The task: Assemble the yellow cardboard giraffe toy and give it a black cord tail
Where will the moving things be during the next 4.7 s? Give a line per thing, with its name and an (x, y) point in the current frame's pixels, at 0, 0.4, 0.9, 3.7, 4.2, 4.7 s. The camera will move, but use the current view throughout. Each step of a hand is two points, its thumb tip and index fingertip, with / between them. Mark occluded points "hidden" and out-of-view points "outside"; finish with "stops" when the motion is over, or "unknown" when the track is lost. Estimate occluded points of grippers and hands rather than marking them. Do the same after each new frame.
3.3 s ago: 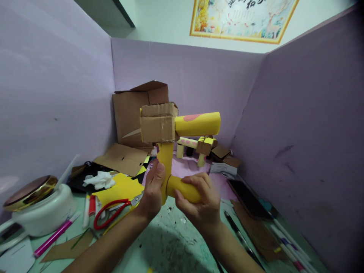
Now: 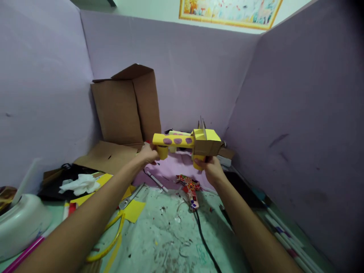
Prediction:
yellow cardboard giraffe with purple spots: (187, 142) (180, 148) (181, 152) (185, 151) stops
left hand: (163, 156)/(163, 150) (162, 152)/(161, 151) (166, 154)/(164, 153) (172, 157)/(171, 156) (170, 156)/(169, 155) (173, 152)/(172, 151)
right hand: (194, 160)/(198, 155) (188, 157)/(188, 157) (190, 161)/(190, 161) (194, 174)/(196, 165) (192, 173)/(194, 165) (194, 167)/(196, 168)

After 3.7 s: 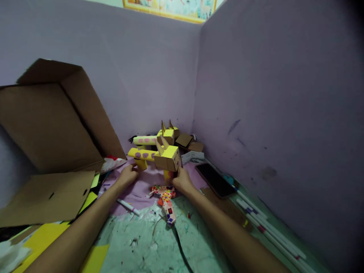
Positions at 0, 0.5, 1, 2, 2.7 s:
yellow cardboard giraffe with purple spots: (155, 157) (155, 157) (158, 157) (157, 160) (150, 175)
right hand: (169, 181)/(170, 170) (167, 179)/(168, 169) (169, 172)/(171, 172) (169, 179)/(169, 172) (168, 209)/(168, 191)

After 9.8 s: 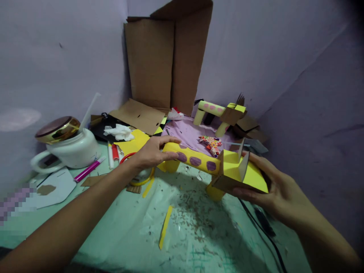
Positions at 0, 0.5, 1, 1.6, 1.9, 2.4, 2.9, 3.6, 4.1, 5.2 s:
left hand: (182, 156)/(182, 145) (178, 157)/(181, 146) (180, 157)/(181, 147) (180, 160)/(188, 155) (181, 159)/(182, 157) (182, 157)/(184, 152) (183, 157)/(184, 152) (184, 158)/(185, 154) (182, 157)/(187, 152) (183, 156)/(189, 153)
right hand: (230, 187)/(236, 154) (230, 186)/(237, 154) (230, 188)/(237, 153) (231, 189)/(238, 153) (232, 193)/(240, 153) (268, 184)/(269, 171) (213, 195)/(211, 184) (214, 195)/(211, 182) stops

